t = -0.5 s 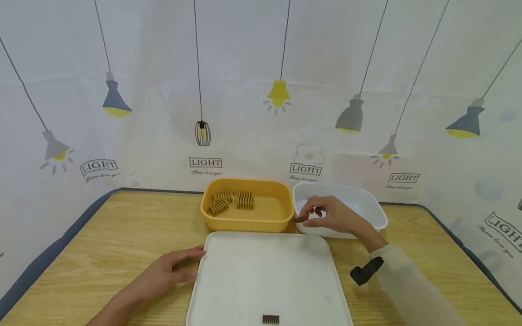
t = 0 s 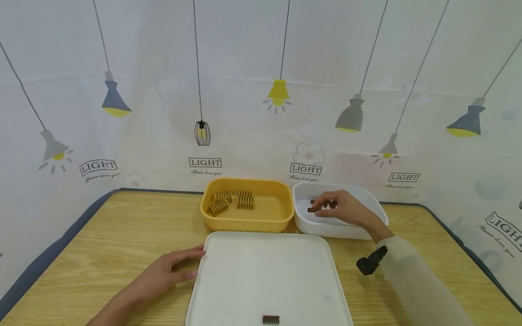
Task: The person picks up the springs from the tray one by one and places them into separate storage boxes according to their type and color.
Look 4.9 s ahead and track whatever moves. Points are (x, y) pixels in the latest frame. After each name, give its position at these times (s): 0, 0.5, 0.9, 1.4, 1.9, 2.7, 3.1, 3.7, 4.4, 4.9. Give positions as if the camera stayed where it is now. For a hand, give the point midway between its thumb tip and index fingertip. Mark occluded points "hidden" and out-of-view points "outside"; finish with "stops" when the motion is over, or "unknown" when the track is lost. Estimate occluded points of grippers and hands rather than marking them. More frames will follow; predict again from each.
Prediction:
right hand: (311, 209) (316, 209) (315, 213) (315, 214) (317, 208) (319, 204) (327, 210) (305, 245) (283, 280) (271, 297)

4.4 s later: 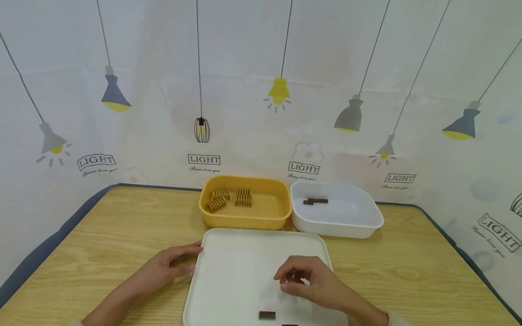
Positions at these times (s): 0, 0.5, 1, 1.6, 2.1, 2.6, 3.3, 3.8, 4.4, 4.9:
small brown spring: (268, 315) (268, 315) (265, 313) (264, 306) (264, 304) (268, 302) (287, 265) (311, 230) (327, 207) (327, 203)
right hand: (280, 276) (269, 293) (266, 302) (267, 299) (267, 298) (270, 296) (289, 260) (312, 227) (325, 207) (325, 202)

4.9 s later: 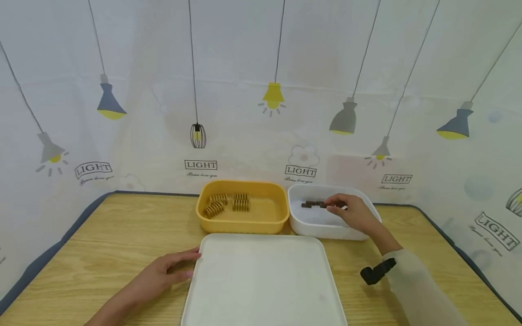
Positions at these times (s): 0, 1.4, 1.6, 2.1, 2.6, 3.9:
small brown spring: (325, 206) (318, 215) (319, 214) (318, 206) stops
right hand: (323, 204) (319, 213) (319, 213) (323, 203) (327, 200) (295, 284)

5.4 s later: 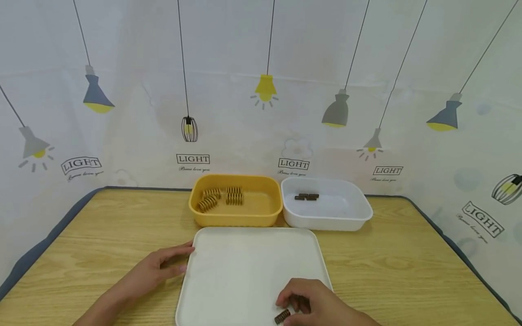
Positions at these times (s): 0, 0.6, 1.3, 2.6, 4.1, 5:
small brown spring: (282, 317) (282, 317) (284, 309) (322, 214) (310, 198) (308, 205)
right hand: (281, 305) (282, 309) (285, 302) (320, 213) (308, 198) (307, 204)

